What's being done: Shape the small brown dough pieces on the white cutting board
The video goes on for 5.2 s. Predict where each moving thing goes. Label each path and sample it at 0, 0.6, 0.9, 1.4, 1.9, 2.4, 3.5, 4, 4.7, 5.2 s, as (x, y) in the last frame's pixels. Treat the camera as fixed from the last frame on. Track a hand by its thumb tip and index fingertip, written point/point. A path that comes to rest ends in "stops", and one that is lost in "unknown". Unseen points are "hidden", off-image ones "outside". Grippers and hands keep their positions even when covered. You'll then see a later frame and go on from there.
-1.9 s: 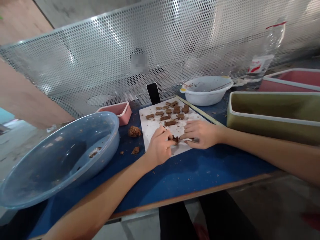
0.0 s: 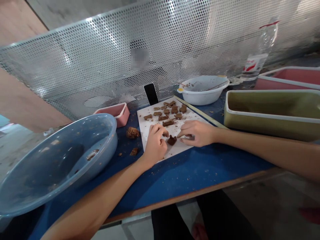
left hand: (159, 141)/(167, 137) (170, 139)/(174, 124) (175, 140)/(175, 124) (174, 140)/(175, 127) (174, 140)/(176, 127) (160, 136)/(166, 125) (161, 135)/(167, 127) (161, 136)/(170, 141) (164, 138)/(174, 142) (164, 138)/(174, 142)

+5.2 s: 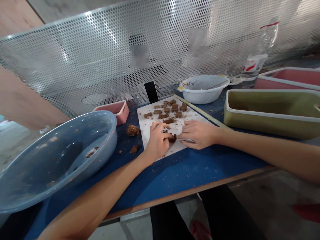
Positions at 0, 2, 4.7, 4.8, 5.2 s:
small metal sculpting knife: (187, 140) (187, 128) (192, 139) (194, 142) (199, 152)
left hand: (164, 135)/(174, 140) (176, 143)/(174, 125) (171, 137)/(174, 137) (171, 136)/(175, 135) (172, 138)/(178, 135)
right hand: (181, 142)/(181, 142) (180, 126)/(179, 130) (183, 139)/(180, 143) (184, 141)/(178, 142) (183, 151)/(177, 138)

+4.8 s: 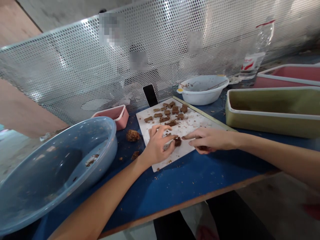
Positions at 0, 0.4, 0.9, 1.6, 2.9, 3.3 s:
small metal sculpting knife: (198, 146) (204, 156) (202, 156) hidden (185, 137) (185, 136)
left hand: (173, 140)/(178, 139) (174, 142)/(180, 139) (174, 142)/(179, 139) (173, 141)/(180, 136) (167, 139)/(172, 138) (168, 139)/(173, 138)
right hand: (187, 146)/(181, 146) (187, 157)/(180, 142) (185, 157)/(181, 151) unknown

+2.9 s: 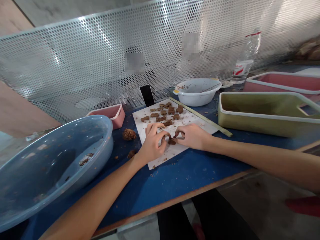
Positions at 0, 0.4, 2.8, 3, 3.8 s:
small metal sculpting knife: (180, 136) (180, 136) hidden (190, 93) (174, 120)

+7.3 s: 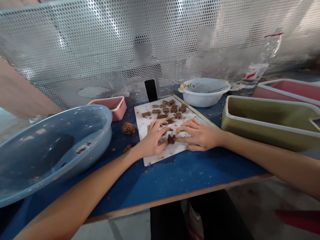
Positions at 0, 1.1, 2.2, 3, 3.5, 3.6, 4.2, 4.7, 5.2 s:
left hand: (167, 142)/(172, 133) (163, 139)/(169, 130) (163, 138)/(169, 131) (163, 140)/(172, 142) (164, 140)/(170, 143) stops
right hand: (185, 146)/(175, 141) (176, 135)/(175, 132) (174, 136)/(173, 136) (183, 138)/(177, 138) (182, 142)/(178, 145) (182, 143)/(178, 145) (182, 140)/(176, 138) (182, 142)/(173, 137) (182, 143)/(173, 137)

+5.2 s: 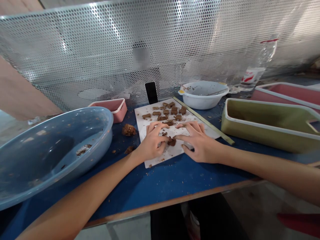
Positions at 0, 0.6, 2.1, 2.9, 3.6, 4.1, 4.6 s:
left hand: (163, 140)/(170, 145) (165, 142)/(169, 143) (161, 136)/(166, 137) stops
right hand: (183, 145)/(174, 139) (184, 141)/(179, 138) (181, 134)/(180, 132) (173, 138)/(177, 138) (175, 139)/(175, 135) (174, 139)/(173, 138) (174, 139)/(174, 138)

